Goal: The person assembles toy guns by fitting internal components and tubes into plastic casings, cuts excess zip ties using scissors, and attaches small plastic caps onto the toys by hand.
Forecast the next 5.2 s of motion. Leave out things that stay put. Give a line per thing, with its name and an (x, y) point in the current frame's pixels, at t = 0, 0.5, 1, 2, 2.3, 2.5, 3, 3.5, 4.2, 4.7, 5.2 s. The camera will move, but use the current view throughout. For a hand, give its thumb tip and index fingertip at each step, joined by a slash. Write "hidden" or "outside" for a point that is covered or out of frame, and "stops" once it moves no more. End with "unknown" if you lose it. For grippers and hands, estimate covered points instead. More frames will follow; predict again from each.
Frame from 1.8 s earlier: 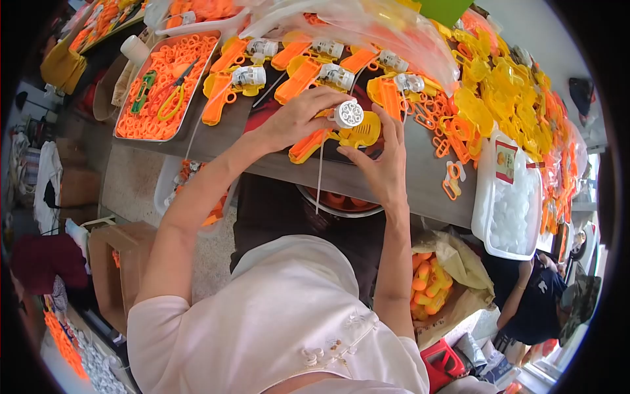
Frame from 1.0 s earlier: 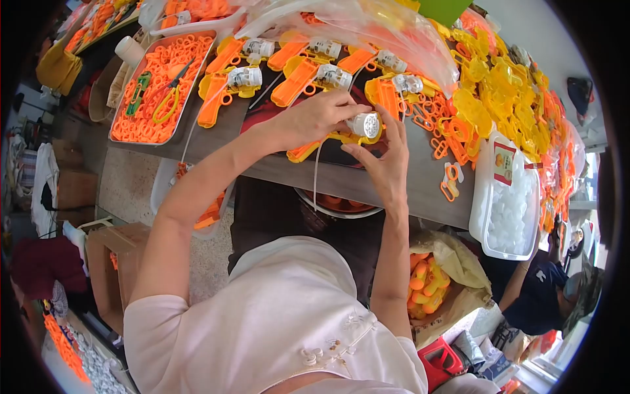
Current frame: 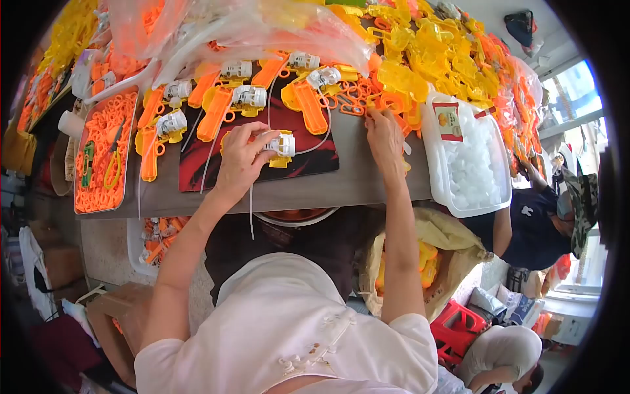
yellow toy gun casing with orange grip: (264, 150) (254, 153) (257, 152) (258, 152) (254, 151) (252, 146) (254, 150) (293, 174) (350, 108) stops
white motor mechanism with tube: (282, 145) (276, 146) (276, 144) (280, 143) (267, 146) (268, 146) (265, 145) (326, 167) (380, 102) (372, 95) (372, 95)
orange ring trigger: hidden (361, 116) (280, 177) (257, 171) (251, 170) (260, 173) (284, 182) (309, 192) (349, 143) (372, 116) (372, 116)
left hand: (269, 155)/(275, 132) (253, 167)/(248, 153) (250, 153)/(244, 146) (257, 154)/(245, 145) (258, 156)/(251, 142) (257, 158)/(250, 149) (252, 164)/(260, 147) (255, 182)/(263, 164) (312, 136)/(308, 123) stops
right hand: (368, 118)/(371, 117) (364, 124)/(368, 124) (283, 189)/(284, 178) (258, 189)/(255, 173) (276, 160)/(270, 136) (275, 163)/(268, 138) (271, 161)/(269, 136) (334, 182)/(327, 149) (340, 117)/(354, 92) (413, 38)/(424, 36) (402, 41)/(404, 37)

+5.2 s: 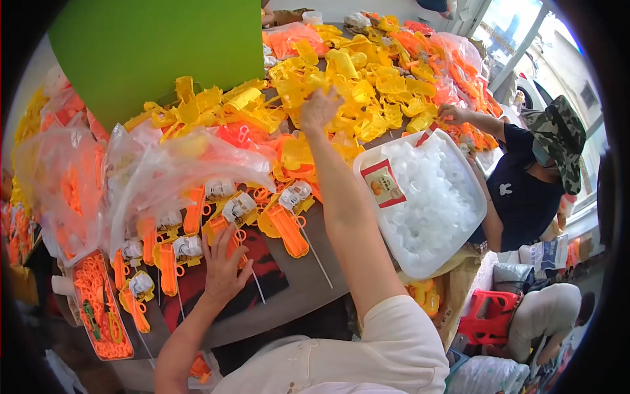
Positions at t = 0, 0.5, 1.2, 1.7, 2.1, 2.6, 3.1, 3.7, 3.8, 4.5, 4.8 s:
yellow toy gun casing: hidden (283, 82) (330, 97) (333, 104) (214, 266) (195, 295) (205, 300) stops
white motor wired to orange grip: hidden hidden hidden hidden hidden hidden hidden hidden hidden (140, 371) (156, 371)
right hand: (310, 101)/(311, 96) (301, 83)/(297, 74) (320, 123)/(324, 118) (343, 81)/(341, 81) (242, 269)/(224, 256) (321, 238)/(322, 225) (227, 299)/(219, 291) (234, 293)/(228, 286) (234, 293)/(228, 286) (216, 334)/(205, 333) (175, 373)/(168, 364)

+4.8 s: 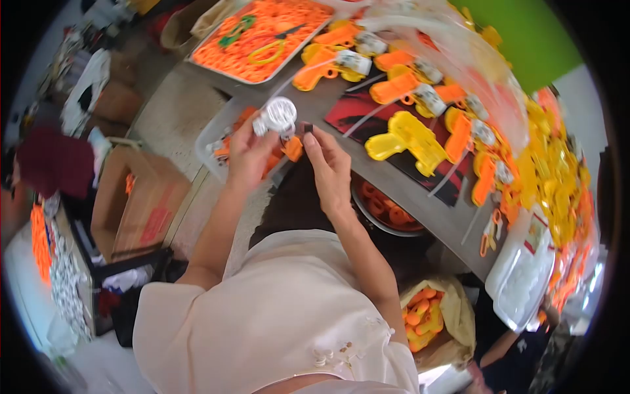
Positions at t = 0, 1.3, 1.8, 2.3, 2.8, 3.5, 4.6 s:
yellow toy gun casing: (409, 141) (420, 140) (425, 133) (432, 134) (418, 140) (441, 144) (449, 143)
white motor wired to orange grip: (277, 116) (451, 200) (420, 176) (420, 176) (420, 176) (416, 177) (417, 170)
left hand: (276, 131)/(274, 109) (408, 131)/(413, 111) (411, 131)/(420, 119) (416, 132)/(426, 122) (409, 141)/(416, 130) (419, 148)/(416, 143) (378, 150)/(399, 138)
right hand: (306, 138)/(304, 127) (446, 163)/(443, 164) (426, 159)/(428, 159) (427, 161)/(430, 161) (419, 161)/(424, 167) (461, 211)/(473, 196) (408, 179)/(426, 183)

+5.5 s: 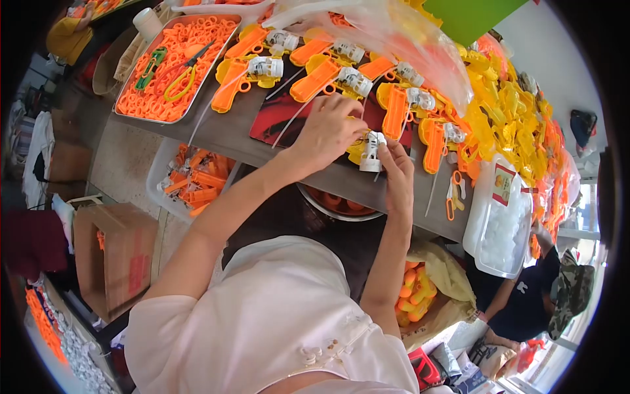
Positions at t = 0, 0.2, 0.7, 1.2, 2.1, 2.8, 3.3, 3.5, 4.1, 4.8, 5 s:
yellow toy gun casing: (356, 148) (356, 148) (356, 148) (349, 127) (328, 127) (335, 130) (357, 140) (370, 161) (372, 157) (371, 144) (365, 150)
white motor wired to orange grip: (372, 152) (376, 156) (379, 157) (368, 141) (358, 158) (360, 155) (376, 147) (381, 150) (370, 131) (340, 128) (346, 135)
left hand: (359, 136)/(362, 127) (371, 127)/(365, 122) (322, 167)/(331, 141) (321, 149)/(331, 128) (316, 151)/(327, 131) (315, 150)/(323, 137) (325, 137)/(337, 121) (357, 143)/(389, 127) (351, 140)/(353, 117) (332, 136)/(344, 111) (334, 140)/(348, 117)
right hand: (381, 143)/(376, 136) (381, 149)/(377, 141) (377, 148)/(374, 139) (370, 137)/(374, 120) (347, 134)/(344, 121) (356, 160)/(372, 133) (370, 162)/(383, 142) (368, 161)/(382, 137) (371, 152)/(375, 146) (345, 145)/(350, 142) (330, 152)/(338, 143)

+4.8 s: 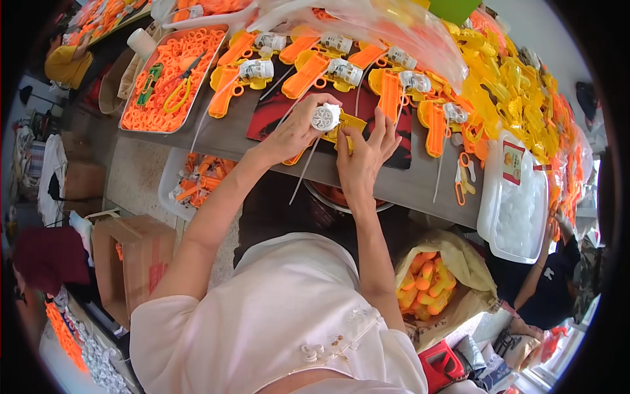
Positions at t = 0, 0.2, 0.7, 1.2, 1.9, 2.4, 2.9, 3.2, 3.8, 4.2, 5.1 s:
yellow toy gun casing with orange grip: (436, 121) (436, 121) (436, 121) (436, 121) (436, 121) (436, 121) (436, 121) (436, 121) (438, 119) (430, 148) (434, 148)
white motor mechanism with tube: (455, 112) (455, 112) (455, 112) (455, 112) (455, 112) (455, 112) (455, 112) (455, 112) (457, 112) (457, 124) (457, 153)
yellow toy gun casing: (348, 126) (346, 132) (341, 126) (338, 126) (336, 126) (332, 124) (341, 121) (331, 109) (344, 114) stops
white motor wired to orange grip: (326, 117) (333, 123) (327, 104) (350, 111) (351, 112) (350, 122) (348, 116) (348, 116) (361, 122) stops
left hand: (326, 128)/(333, 101) (328, 131)/(337, 107) (325, 122)/(331, 90) (335, 123)/(352, 102) (333, 122)/(349, 98) (327, 106)/(332, 91) (339, 131)/(338, 122) (332, 141)/(340, 132) (339, 130)/(349, 116) stops
right hand: (340, 135)/(345, 133) (326, 144)/(332, 134) (334, 148)/(362, 102) (341, 143)/(373, 100) (334, 141)/(370, 100) (348, 153)/(367, 118) (351, 147)/(358, 118) (349, 130)/(358, 120) (447, 129)/(454, 117) (440, 135)/(448, 127) (467, 117)/(468, 110)

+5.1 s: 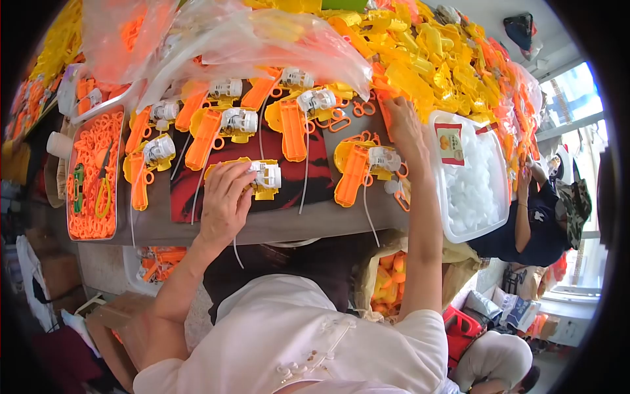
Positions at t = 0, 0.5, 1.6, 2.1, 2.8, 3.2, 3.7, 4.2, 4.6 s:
yellow toy gun casing with orange grip: (356, 164) (356, 164) (356, 164) (356, 164) (356, 164) (356, 164) (358, 160) (345, 105) (344, 113)
white motor mechanism with tube: (385, 159) (385, 159) (385, 159) (385, 159) (385, 159) (385, 159) (385, 153) (371, 107) (373, 105)
yellow toy gun casing: (246, 175) (248, 176) (223, 192) (219, 191) (212, 208) (174, 181) (172, 187) stops
white motor wired to orange grip: (265, 175) (269, 173) (244, 183) (244, 182) (230, 198) (192, 173) stops
partly assembled yellow and orange toy gun: (296, 117) (296, 117) (296, 117) (296, 117) (296, 117) (296, 117) (301, 108) (289, 125) (288, 127)
orange ring trigger: hidden (347, 124) (235, 211) hidden hidden (179, 200) stops
left hand: (248, 191)/(252, 174) (250, 187)/(252, 173) (217, 195)/(210, 191) (226, 191)/(211, 186) (224, 231)/(207, 190) (183, 201)/(172, 163) (326, 164)/(330, 130) (291, 168)/(301, 139) (286, 164)/(299, 139)
right hand: (387, 113)/(386, 105) (350, 124)/(355, 128) (240, 224)/(235, 210) (244, 222)/(229, 206) (222, 165)/(228, 165) (208, 179)/(209, 160) (333, 195)/(356, 167) (341, 127)/(350, 119) (409, 58)/(416, 52)

